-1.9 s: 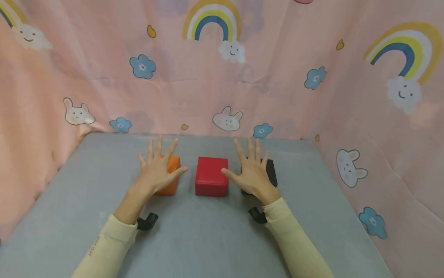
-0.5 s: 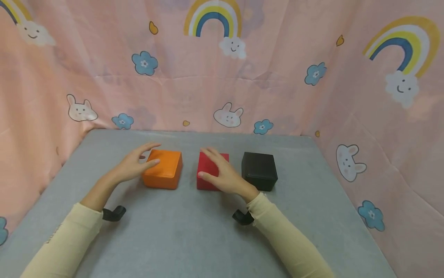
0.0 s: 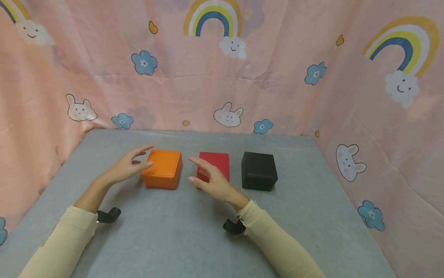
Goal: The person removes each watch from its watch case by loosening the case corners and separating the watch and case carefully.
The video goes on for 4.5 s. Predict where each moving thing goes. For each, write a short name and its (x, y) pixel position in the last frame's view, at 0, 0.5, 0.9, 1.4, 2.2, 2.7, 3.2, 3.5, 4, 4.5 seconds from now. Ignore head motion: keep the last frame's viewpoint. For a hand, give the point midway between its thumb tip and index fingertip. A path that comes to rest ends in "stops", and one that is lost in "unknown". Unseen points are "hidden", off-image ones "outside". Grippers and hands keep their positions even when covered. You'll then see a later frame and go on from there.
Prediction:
left hand: (161, 154) (159, 154) (159, 156) (161, 161) (163, 164) (164, 163) (163, 162) (163, 161) (163, 159) (164, 157)
right hand: (196, 169) (185, 175) stops

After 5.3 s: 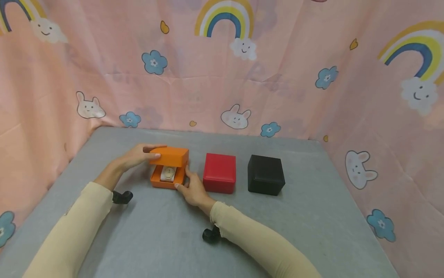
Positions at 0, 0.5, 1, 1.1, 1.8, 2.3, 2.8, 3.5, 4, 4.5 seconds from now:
orange hinged watch box: (169, 168) (170, 167) (170, 165) (170, 164) (171, 159) stops
left hand: (171, 150) (172, 146) (170, 142) (170, 140) (165, 129) (164, 130) (164, 136) (160, 154) (169, 167) (172, 169)

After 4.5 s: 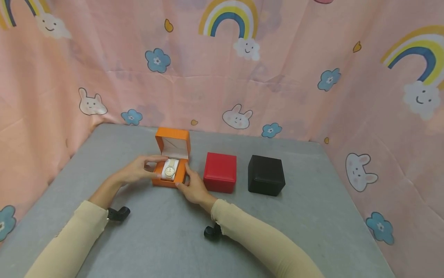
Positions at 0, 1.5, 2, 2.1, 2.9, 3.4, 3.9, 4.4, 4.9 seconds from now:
cream wristwatch: (169, 171) (170, 171) (169, 169) (170, 169) (167, 163) stops
white watch cushion: (170, 169) (170, 169) (170, 167) (170, 167) (167, 163) stops
right hand: (188, 172) (189, 173) (189, 173) (189, 173) (189, 174) (189, 173) (186, 174) (184, 168) (176, 164)

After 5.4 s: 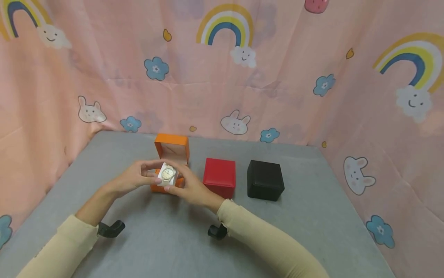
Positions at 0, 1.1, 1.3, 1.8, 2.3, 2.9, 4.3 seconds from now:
cream wristwatch: (167, 174) (168, 175) (169, 176) (169, 178) (171, 175) (177, 175) (180, 177)

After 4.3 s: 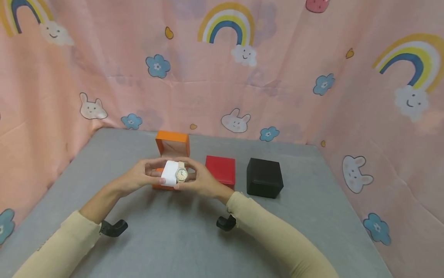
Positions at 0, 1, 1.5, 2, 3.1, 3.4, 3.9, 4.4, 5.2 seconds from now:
cream wristwatch: (181, 174) (183, 168) (186, 173) (187, 173) (192, 174) (192, 176) (192, 181) (188, 187) (181, 206)
right hand: (180, 172) (189, 161) (190, 166) (192, 165) (195, 165) (195, 168) (195, 170) (194, 177) (188, 196)

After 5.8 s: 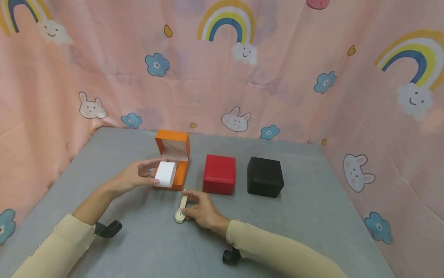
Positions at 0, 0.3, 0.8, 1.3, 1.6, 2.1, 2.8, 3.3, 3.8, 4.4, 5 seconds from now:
right hand: (188, 202) (187, 203) (189, 202) (189, 200) (189, 199) (189, 200) (193, 194) stops

